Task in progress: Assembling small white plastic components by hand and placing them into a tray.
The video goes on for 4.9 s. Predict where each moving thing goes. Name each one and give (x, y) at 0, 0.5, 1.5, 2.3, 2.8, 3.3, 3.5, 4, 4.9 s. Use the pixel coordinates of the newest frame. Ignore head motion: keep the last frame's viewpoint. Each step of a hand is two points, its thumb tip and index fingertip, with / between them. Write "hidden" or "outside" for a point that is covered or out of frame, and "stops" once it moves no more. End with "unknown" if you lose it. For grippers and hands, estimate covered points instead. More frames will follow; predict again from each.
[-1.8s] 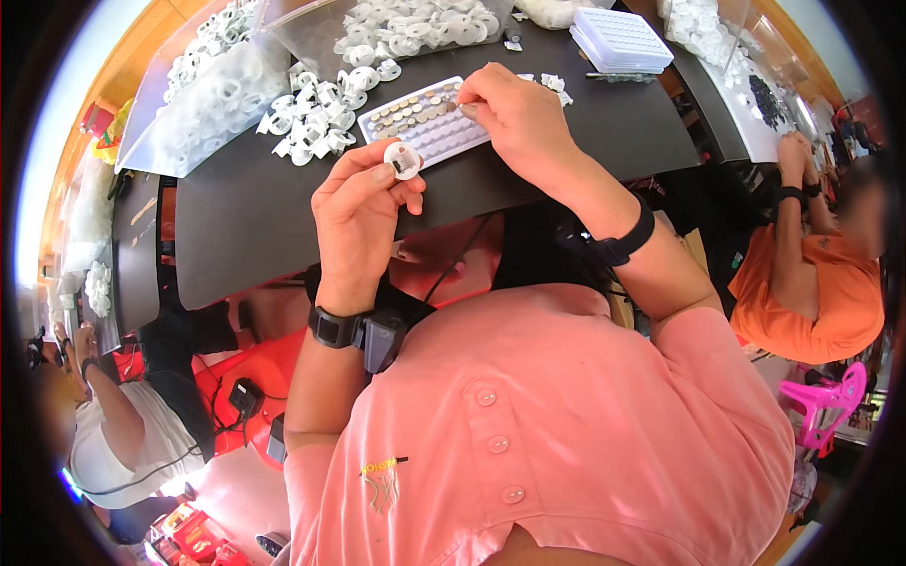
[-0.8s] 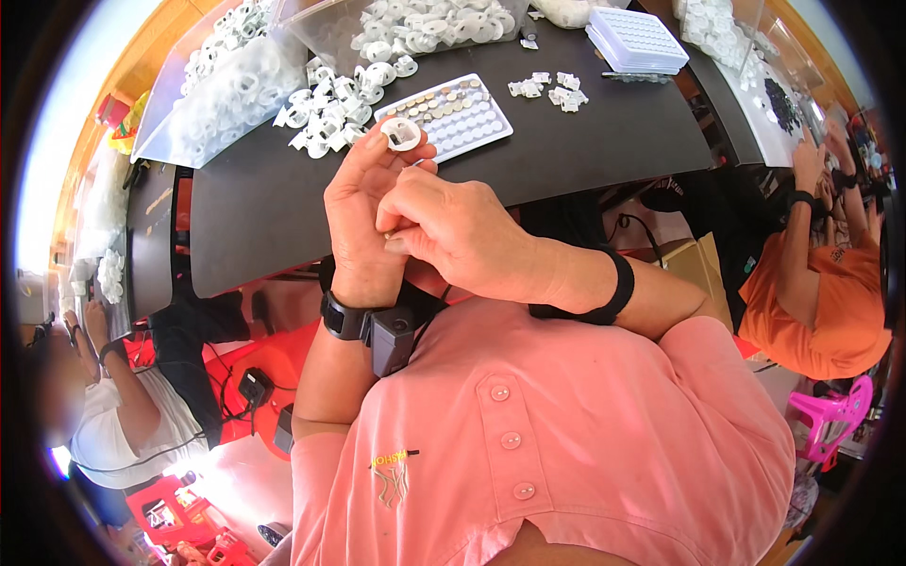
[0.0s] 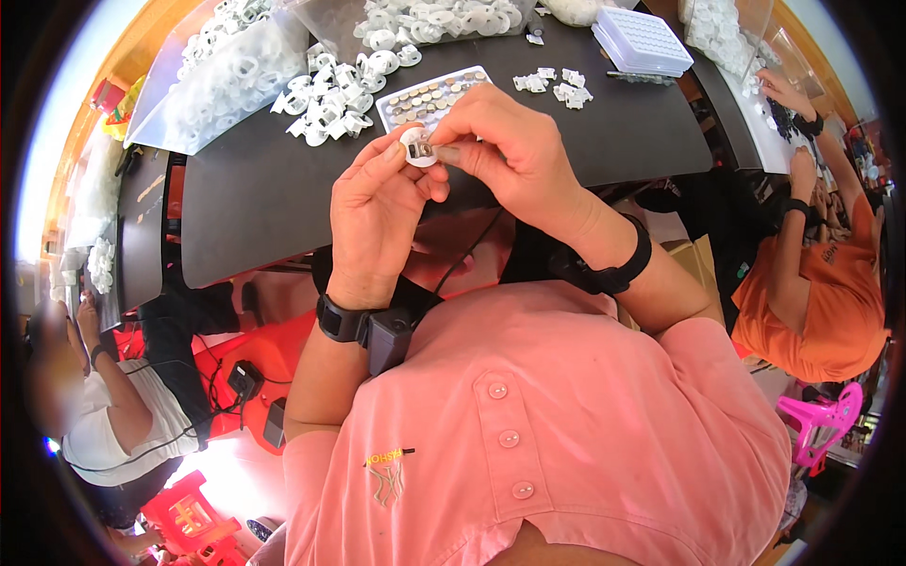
round white plastic housing: (419, 147) (428, 156) (420, 156) (423, 160) (387, 151) (389, 157) (396, 164) (447, 162) (458, 138)
white tray of button batteries: (436, 109) (436, 109) (436, 109) (436, 109) (434, 116) (456, 116) (458, 116) (443, 121) (437, 114)
silver button battery: (426, 149) (431, 157) (424, 158) (427, 163) (391, 152) (393, 158) (400, 165) (451, 163) hidden
silver button battery: hidden hidden hidden hidden hidden hidden hidden (493, 92) (464, 136)
left hand: (388, 145)/(418, 127) (402, 151)/(430, 139) (394, 147)/(428, 142) (399, 152)/(428, 148) (358, 146)/(395, 137) (357, 150)/(394, 140) (366, 156)/(401, 148) (419, 152)/(451, 143) (433, 130)/(461, 123)
right hand: (450, 147)/(451, 137) (444, 151)/(444, 144) (442, 158)/(442, 153) (446, 170)/(446, 162) (448, 110)/(441, 97) (493, 72)/(488, 66) (509, 83)/(509, 77) (502, 91)/(499, 80) (474, 132)/(478, 125)

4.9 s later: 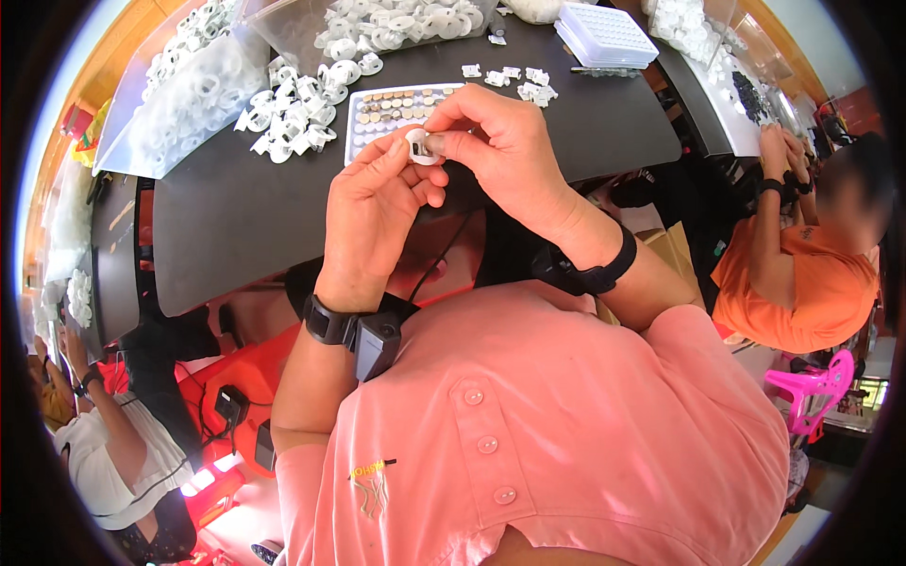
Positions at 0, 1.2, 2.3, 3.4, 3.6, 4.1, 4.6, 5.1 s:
round white plastic housing: (422, 147) (412, 157) (404, 156) (411, 159) (407, 157) (411, 159) (417, 159) (425, 165)
silver button battery: (428, 144) (418, 158) (407, 155) (413, 156) hidden hidden hidden hidden
left hand: (396, 140)/(424, 131) (388, 155)/(406, 135) (376, 152)/(404, 137) (393, 164)/(409, 138) (407, 169)/(412, 141) (418, 173)/(415, 143) stops
right hand: (437, 139)/(441, 132) (434, 148)/(428, 143) (416, 146)/(419, 141) (415, 155)/(418, 149) (425, 157)/(427, 154) (427, 162)/(435, 160) (429, 164)/(440, 159) (455, 156)/(462, 148)

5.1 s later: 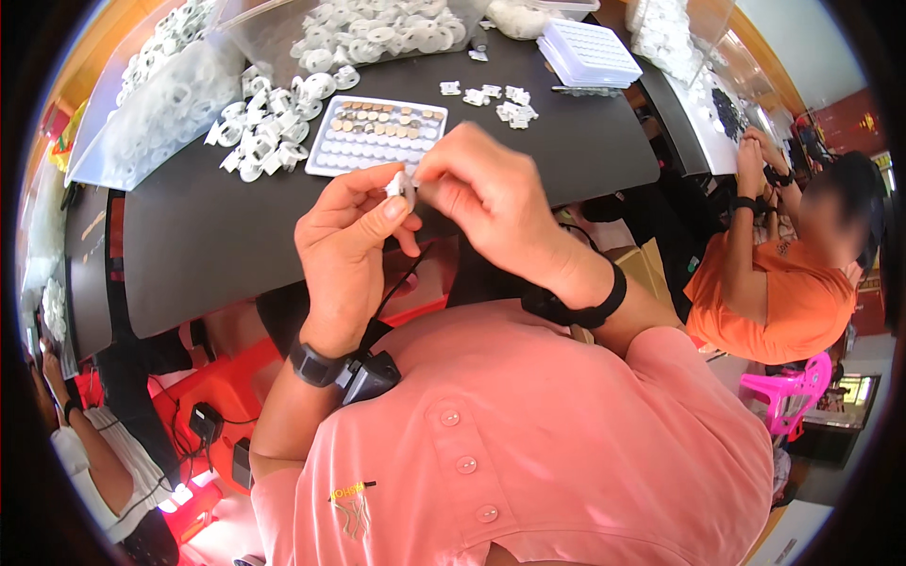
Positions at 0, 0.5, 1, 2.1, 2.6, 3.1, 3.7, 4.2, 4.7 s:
round white plastic housing: (401, 190) (392, 198) (390, 198) (371, 185) (373, 193) (372, 189) (378, 197) (378, 191) (393, 119)
small white plastic cover: hidden hidden (508, 132) (379, 176) (377, 190) (376, 187) (381, 195) (381, 191) (395, 118)
left hand: (399, 201)/(398, 167) (379, 203)/(387, 172) (379, 207)/(388, 173) (342, 187)/(369, 155) (345, 188)/(375, 159) (345, 185)/(373, 161) (353, 189)/(379, 170) (348, 184)/(376, 168) (342, 179)/(372, 158)
right hand: (433, 180)/(441, 173) (529, 124)/(524, 112) (520, 135)/(517, 125) (395, 169)/(406, 161) (385, 188)/(400, 183) (371, 187)/(381, 170) (377, 199)/(377, 180) (378, 196)/(375, 183) (394, 113)/(392, 95)

